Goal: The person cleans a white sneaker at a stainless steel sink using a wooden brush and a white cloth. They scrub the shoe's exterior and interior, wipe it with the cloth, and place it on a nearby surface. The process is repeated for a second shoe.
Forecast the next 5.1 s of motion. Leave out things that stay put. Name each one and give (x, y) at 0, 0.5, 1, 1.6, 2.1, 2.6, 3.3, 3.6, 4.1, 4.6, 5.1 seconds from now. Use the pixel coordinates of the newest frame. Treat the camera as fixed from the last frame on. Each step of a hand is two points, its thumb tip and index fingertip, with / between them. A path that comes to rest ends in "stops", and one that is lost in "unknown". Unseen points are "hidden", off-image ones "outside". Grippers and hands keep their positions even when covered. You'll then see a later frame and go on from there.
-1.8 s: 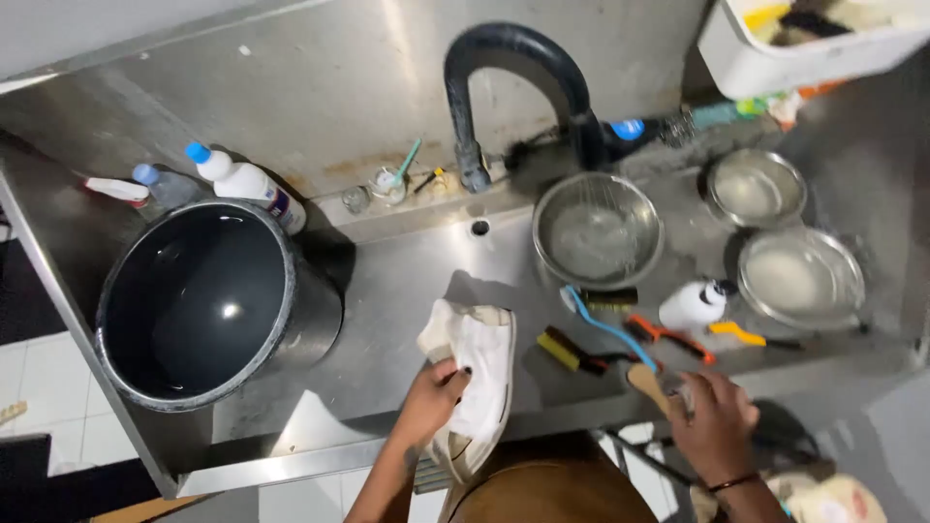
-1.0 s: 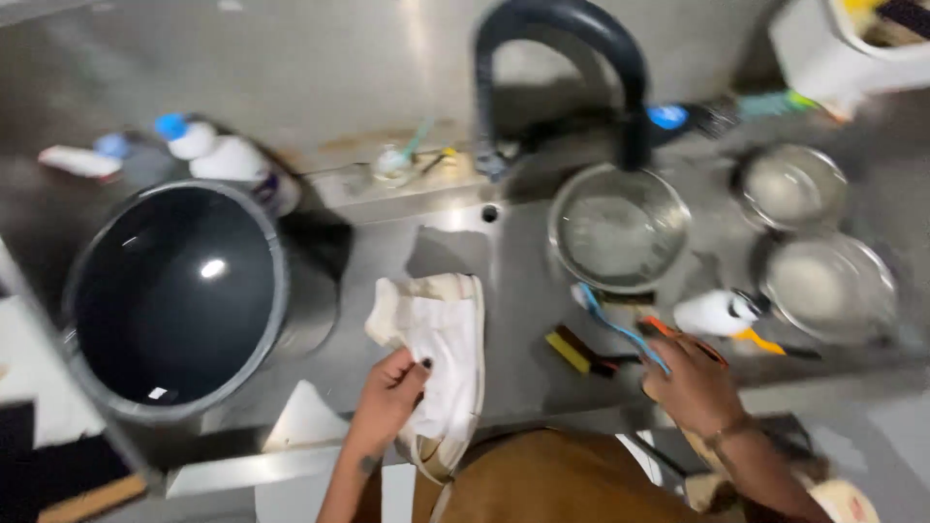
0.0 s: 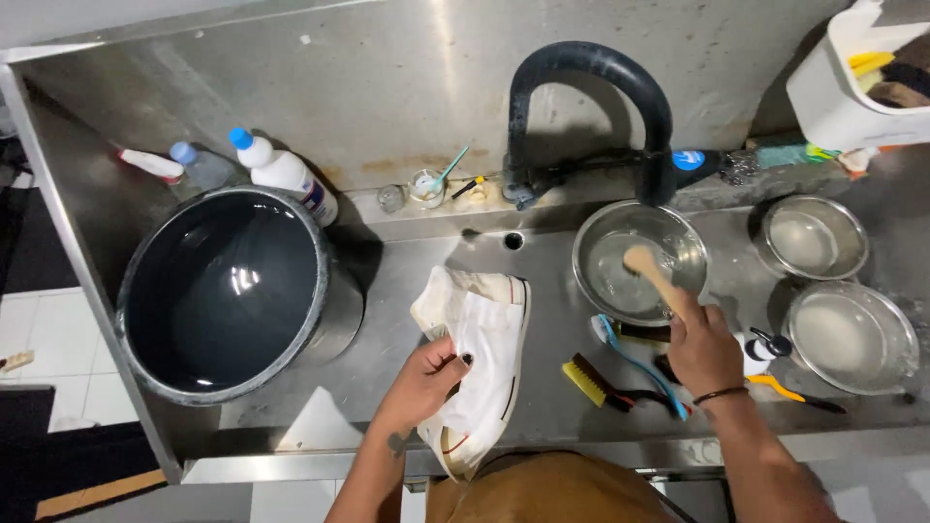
white high-top sneaker: (475, 366) (489, 370) (491, 369) (492, 361) (490, 351) (497, 351) (491, 356) (491, 345) (464, 326) (470, 329) (468, 318)
wooden brush: (657, 282) (543, 328) (564, 333) (556, 342) (552, 347) (572, 322) (550, 368) (547, 378) (559, 382) (559, 342) (599, 373)
white tissue sheet: (487, 360) (501, 370) (503, 372) (504, 364) (504, 360) (509, 356) (510, 362) (504, 334) (483, 321) (485, 328) (486, 317)
left hand: (468, 357)/(458, 376) (485, 358)/(465, 380) (490, 359)/(470, 380) (496, 347)/(490, 367) (489, 347)/(484, 358) (493, 351)/(490, 358) (472, 336)/(475, 321) (470, 333)/(469, 317) (475, 337)/(475, 337) (473, 344)/(473, 348) (463, 334)/(461, 339)
right hand: (676, 322)/(681, 288) (566, 378)/(571, 334) (593, 376)/(592, 330) (584, 388)/(585, 343) (585, 395)/(582, 350) (595, 371)/(598, 331) (582, 413)/(588, 367) (591, 417)/(581, 375) (602, 425)/(599, 379) (594, 378)/(591, 336) (627, 416)/(638, 371)

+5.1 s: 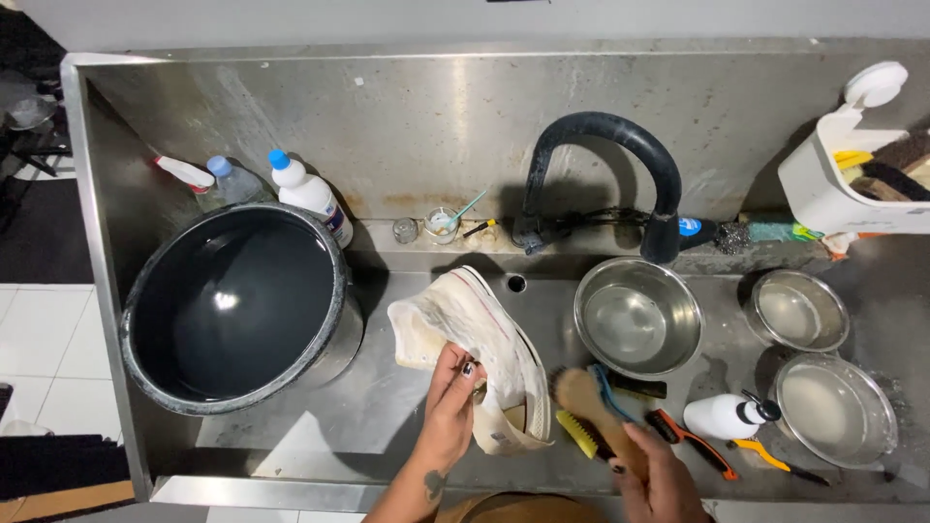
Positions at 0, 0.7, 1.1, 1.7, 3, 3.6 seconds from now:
white high-top sneaker: (480, 353) (473, 357) (480, 364) (499, 401) outside (462, 506)
wooden brush: (602, 418) (553, 426) (567, 373) (582, 381) (513, 480) (524, 454)
white tissue sheet: (497, 353) (488, 354) (498, 374) (506, 403) hidden hidden
left hand: (473, 368)/(471, 373) (470, 378)/(473, 376) (482, 397)/(479, 403) (492, 420)/(499, 416) outside outside/(336, 467)
right hand: (623, 467)/(635, 422) (593, 468)/(580, 422) (593, 420)/(592, 379) (612, 432)/(612, 388) outside/(494, 520) (520, 513)/(517, 500)

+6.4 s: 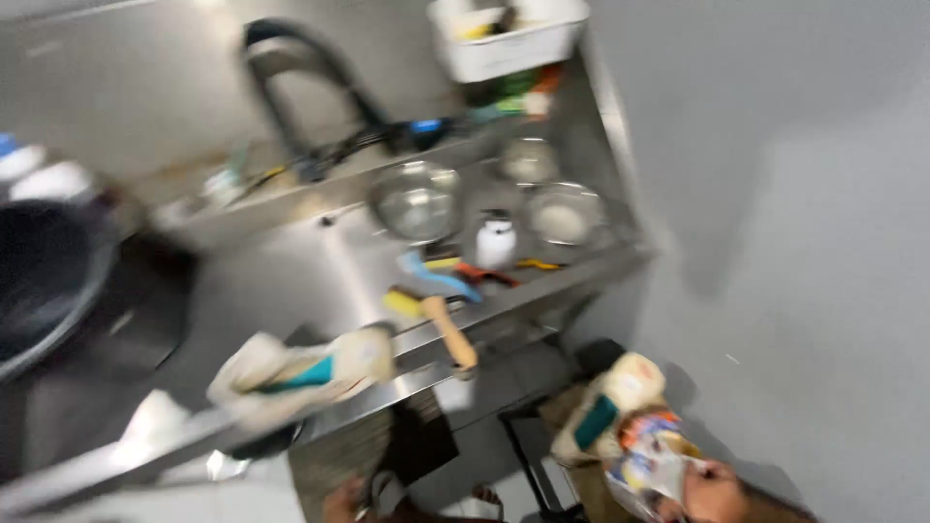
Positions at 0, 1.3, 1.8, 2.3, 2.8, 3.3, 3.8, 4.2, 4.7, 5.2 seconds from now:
white tissue sheet: (668, 477) (300, 481) (297, 493) (299, 478) (311, 442) (310, 416) (302, 410) (298, 407) (272, 416) (308, 392)
left hand: outside/(399, 490) (171, 473)/(260, 445) (233, 512)/(257, 478) (241, 477)/(246, 483) (235, 456)/(260, 453) (264, 445)/(264, 431) (262, 418)/(265, 423) (266, 405)/(265, 384) (278, 397)/(285, 388) (273, 403)/(276, 388)
right hand: (688, 462)/(700, 467) (346, 455)/(360, 410) (356, 468)/(366, 405) (375, 453)/(366, 393) (365, 422)/(376, 384) (362, 398)/(359, 398) (354, 381)/(349, 379) (340, 382)/(349, 376) (283, 419)/(289, 382) (344, 405)/(342, 370)

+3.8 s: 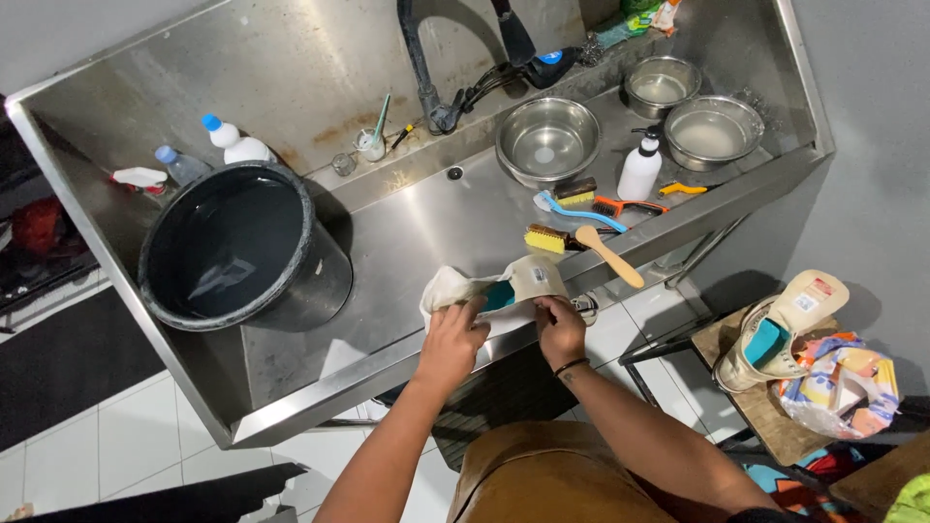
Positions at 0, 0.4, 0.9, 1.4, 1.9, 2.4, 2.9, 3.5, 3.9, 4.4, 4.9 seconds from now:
white high-top sneaker: (491, 295) (490, 294) (490, 292) (489, 291) (488, 286) (476, 282) (471, 228) (449, 199) (448, 196) (452, 202) (464, 192)
wooden brush: (609, 256) (609, 256) (609, 256) (609, 256) (609, 256) (585, 203) (562, 144) (468, 162) (475, 194) (463, 176) (451, 154)
white tissue sheet: (506, 325) (497, 325) (481, 331) (504, 311) (502, 296) (486, 266) (480, 207) (463, 187) (455, 184) (462, 192) (472, 171)
left hand: (483, 328)/(484, 334) (475, 321)/(471, 303) (483, 314)/(483, 308) (488, 316)/(480, 306) (487, 296)/(479, 312) (461, 269)/(454, 281) (461, 213)/(454, 229) (445, 195)/(452, 206) (436, 188)/(446, 198) (440, 192)/(451, 204) (449, 183)/(462, 193)
right hand: (540, 302)/(536, 299) (526, 303)/(534, 297) (493, 333)/(494, 299) (529, 326)/(525, 292) (563, 286)/(543, 256) (600, 218)/(597, 200) (575, 148)/(568, 142) (496, 159)/(481, 152) (502, 200)/(493, 189) (494, 167)/(480, 161) (471, 114)/(462, 136)

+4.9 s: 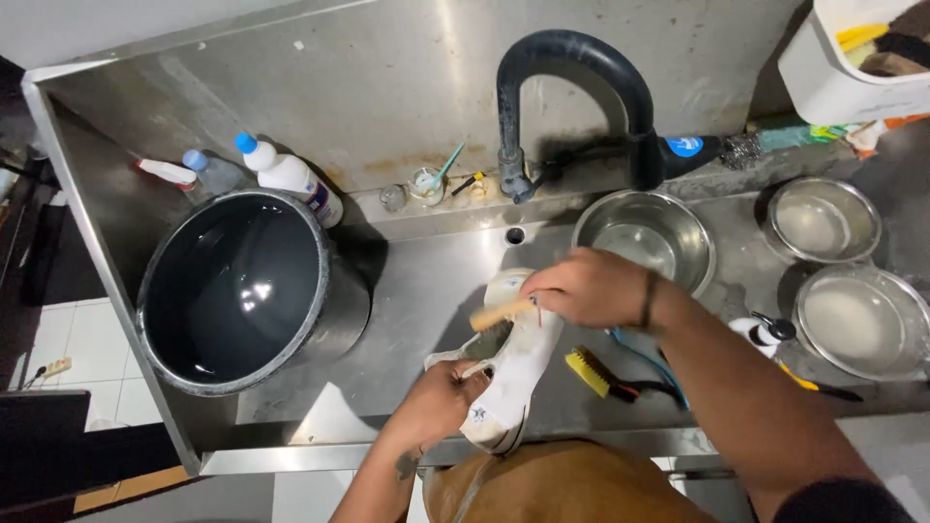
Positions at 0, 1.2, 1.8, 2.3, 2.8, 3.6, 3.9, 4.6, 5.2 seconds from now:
white high-top sneaker: (503, 366) (492, 341) (491, 352) (487, 347) (485, 355) (488, 344) (485, 348) (482, 344) (495, 375)
wooden brush: (504, 311) (550, 340) (557, 326) (555, 336) (553, 299) (552, 334) (554, 336) (516, 372) (562, 312)
white tissue sheet: (519, 366) (495, 333) (496, 347) (493, 339) (495, 340) (491, 335) (489, 339) (488, 330) (504, 363)
left hand: (483, 377)/(496, 391) (464, 328)/(482, 339) (468, 339)/(479, 336) (461, 332)/(479, 336) (463, 347)/(475, 356) (458, 335)/(472, 352) (458, 334)/(439, 363) (459, 336)/(477, 343) (464, 366)/(441, 395)
right hand: (545, 287)/(525, 300) (577, 381)/(574, 354) (578, 368)/(580, 339) (580, 368)/(575, 342) (581, 337)/(579, 308) (571, 366)/(569, 335) (577, 371)/(570, 337) (556, 395)/(538, 362) (586, 350)/(582, 320)

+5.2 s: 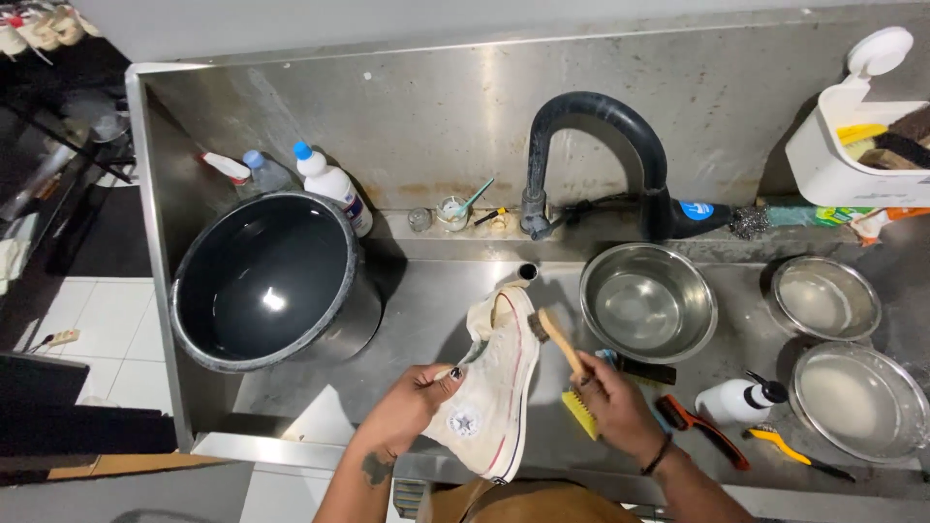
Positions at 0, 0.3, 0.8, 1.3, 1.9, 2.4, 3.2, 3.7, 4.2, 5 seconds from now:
white high-top sneaker: (491, 385) (484, 397) (474, 427) (497, 442) (502, 441) (500, 437) (450, 417) (473, 419) (496, 421) (496, 421)
wooden brush: (561, 343) (581, 373) (629, 458) (655, 480) (655, 493) stops
white tissue sheet: (501, 375) (502, 397) (490, 439) hidden hidden hidden hidden hidden hidden hidden
left hand: (464, 373)/(439, 395) (465, 394)/(431, 416) (465, 448)/(444, 467) (447, 507)/(445, 517) outside/(431, 516) outside/(439, 500) (433, 482)/(464, 471) unknown
right hand: (579, 382)/(579, 353) (587, 386)/(576, 390) (643, 499)/(646, 468) outside/(669, 509) (573, 477)/(570, 472) (562, 506)/(583, 492) outside outside outside outside

